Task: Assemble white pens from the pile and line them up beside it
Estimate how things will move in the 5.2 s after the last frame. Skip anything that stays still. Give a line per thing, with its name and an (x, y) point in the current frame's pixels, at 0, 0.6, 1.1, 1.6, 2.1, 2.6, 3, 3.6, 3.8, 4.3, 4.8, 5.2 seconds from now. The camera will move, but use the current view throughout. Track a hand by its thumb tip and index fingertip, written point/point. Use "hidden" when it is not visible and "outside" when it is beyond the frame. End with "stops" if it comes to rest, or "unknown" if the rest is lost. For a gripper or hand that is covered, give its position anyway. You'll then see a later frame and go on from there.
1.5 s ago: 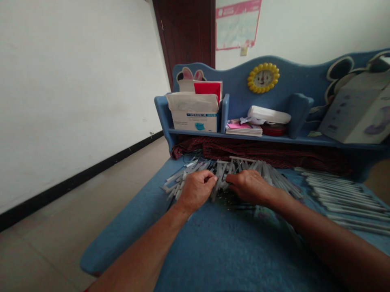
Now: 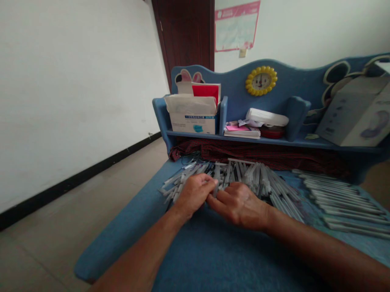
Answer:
translucent white pen barrel: (216, 180) (208, 190) (204, 192) (203, 192) (213, 185) (213, 187) (212, 192) (211, 196) (209, 188) (207, 190) (209, 191) (214, 196)
thin black ink refill: hidden hidden hidden (234, 165) (261, 146) (241, 162) (240, 163) (229, 171) hidden hidden hidden hidden
left hand: (217, 183)/(216, 186) (213, 183)/(214, 175) (213, 179)/(215, 176) (215, 180)/(216, 174) (224, 186)/(224, 176) (224, 188)/(227, 182) (223, 187)/(226, 182) (224, 187)/(227, 181) (218, 180)/(220, 174) (217, 179)/(219, 176) (218, 182)/(220, 180) (225, 184)/(223, 180)
right hand: (216, 204)/(210, 201) (233, 181)/(232, 185) (224, 188)/(224, 192) (230, 170)/(229, 173) (256, 146)/(258, 148) (248, 152)/(250, 155) (248, 152)/(249, 155) (231, 174)/(229, 171) (225, 185)/(221, 182) (220, 194)/(221, 191) (227, 185)/(223, 186) (227, 188)/(222, 189)

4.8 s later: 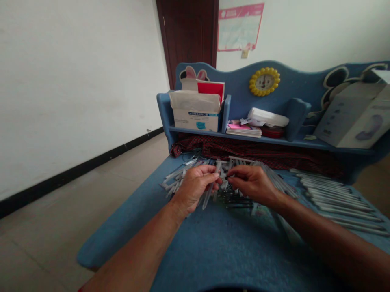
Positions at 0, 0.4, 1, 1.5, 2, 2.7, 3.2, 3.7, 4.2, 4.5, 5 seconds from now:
translucent white pen barrel: (211, 185) (216, 190) (220, 190) (219, 190) (223, 189) (224, 191) (223, 194) (231, 194) stops
left hand: (221, 176)/(222, 175) (228, 178)/(226, 175) (231, 181)/(229, 175) (229, 180)/(227, 174) (234, 184)/(232, 177) (235, 185)/(233, 179) (234, 187)/(234, 182) (240, 198)/(242, 195) (236, 195)/(239, 190) stops
right hand: (229, 180)/(225, 181) (229, 183)/(224, 183) (232, 185)/(228, 188) (229, 181)/(224, 181) (243, 165)/(239, 165) (240, 169)/(237, 169) (240, 172)/(239, 174) (248, 189)/(255, 194) (245, 184)/(246, 185) stops

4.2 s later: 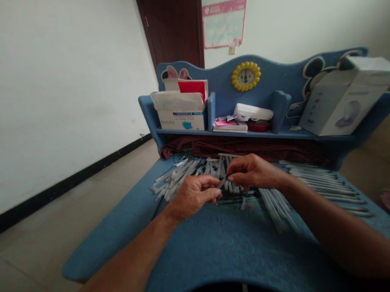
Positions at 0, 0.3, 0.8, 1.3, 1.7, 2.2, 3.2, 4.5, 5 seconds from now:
translucent white pen barrel: (213, 191) (214, 191) (214, 191) (213, 190) (213, 190) (211, 187) (212, 183) (190, 163) (187, 164)
left hand: (221, 193)/(224, 188) (221, 193)/(224, 187) (221, 193)/(224, 188) (221, 193)/(223, 187) (220, 193)/(223, 188) (218, 188)/(221, 184) (215, 186)/(215, 187) (195, 165)/(192, 169) (193, 165)/(191, 168)
right hand: (227, 182)/(230, 182) (227, 181)/(232, 183) (226, 181)/(230, 183) (224, 177)/(235, 185) (225, 180)/(235, 187) (222, 176)/(236, 188) (225, 172)/(236, 182) (213, 180)/(214, 181) (212, 178)/(211, 178)

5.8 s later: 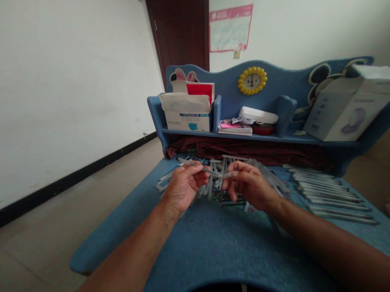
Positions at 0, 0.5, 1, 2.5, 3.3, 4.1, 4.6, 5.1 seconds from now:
translucent white pen barrel: hidden hidden hidden hidden (212, 175) (215, 176) (221, 182) (200, 165)
left hand: (202, 168)/(201, 165) (206, 171)/(204, 167) (209, 171)/(206, 169) (221, 176)/(216, 188) (214, 189)/(209, 191) (215, 190)/(213, 185) (223, 193)/(222, 185) (210, 176)/(208, 174)
right hand: (231, 175)/(231, 173) (227, 178)/(224, 177) (226, 182)/(226, 190) (303, 188)/(294, 192) (326, 200)/(312, 200) (234, 183)/(231, 183) (229, 173)/(221, 165) (225, 179)/(221, 182)

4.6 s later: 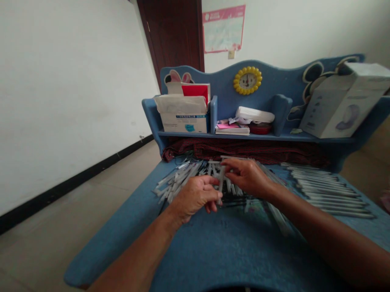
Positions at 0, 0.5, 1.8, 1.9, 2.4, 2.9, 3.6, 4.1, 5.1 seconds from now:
translucent white pen barrel: (221, 184) (199, 168) (184, 168) (185, 168) (193, 169) (185, 163) (185, 165) (193, 167) (192, 169)
thin black ink refill: hidden hidden (217, 165) (215, 166) (208, 166) hidden hidden hidden hidden
left hand: (223, 195)/(221, 187) (209, 178)/(207, 177) (192, 166)/(193, 170) (192, 167)/(193, 170) (198, 166)/(199, 169) (186, 161)/(187, 162) (188, 162)/(188, 164) (196, 166)/(197, 167) (200, 167)/(200, 169)
right hand: (228, 174)/(219, 167) (225, 180)/(221, 183) (236, 168)/(234, 165) (235, 168)/(232, 165) (215, 174)/(212, 170) (215, 186)/(215, 189) (213, 189)/(211, 191) (214, 169)/(216, 165) (213, 172)/(214, 168)

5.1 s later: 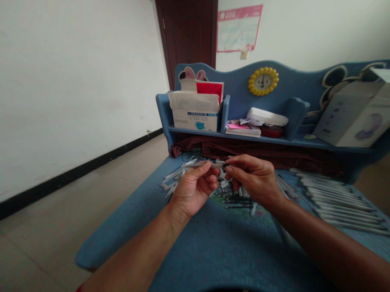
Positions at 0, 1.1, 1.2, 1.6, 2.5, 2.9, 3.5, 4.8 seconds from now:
translucent white pen barrel: (203, 165) (205, 168) (205, 168) (205, 168) (205, 167) (206, 167) (208, 167) (213, 160)
small translucent pen tip: (224, 165) (226, 171) (223, 173) (223, 174) (224, 172) (225, 171) (227, 170) (232, 164)
left hand: (211, 164)/(211, 166) (216, 170)/(215, 167) (216, 169)/(215, 167) (216, 169)/(215, 167) (217, 168)/(215, 167) (217, 168)/(215, 166) (222, 170)/(218, 167) (227, 164)/(224, 162)
right hand: (225, 169)/(226, 165) (227, 170)/(231, 180) (226, 173)/(227, 174) (224, 175)/(229, 176) (226, 174)/(230, 175) (227, 173)/(234, 183) (226, 170)/(232, 180) (231, 160)/(235, 173)

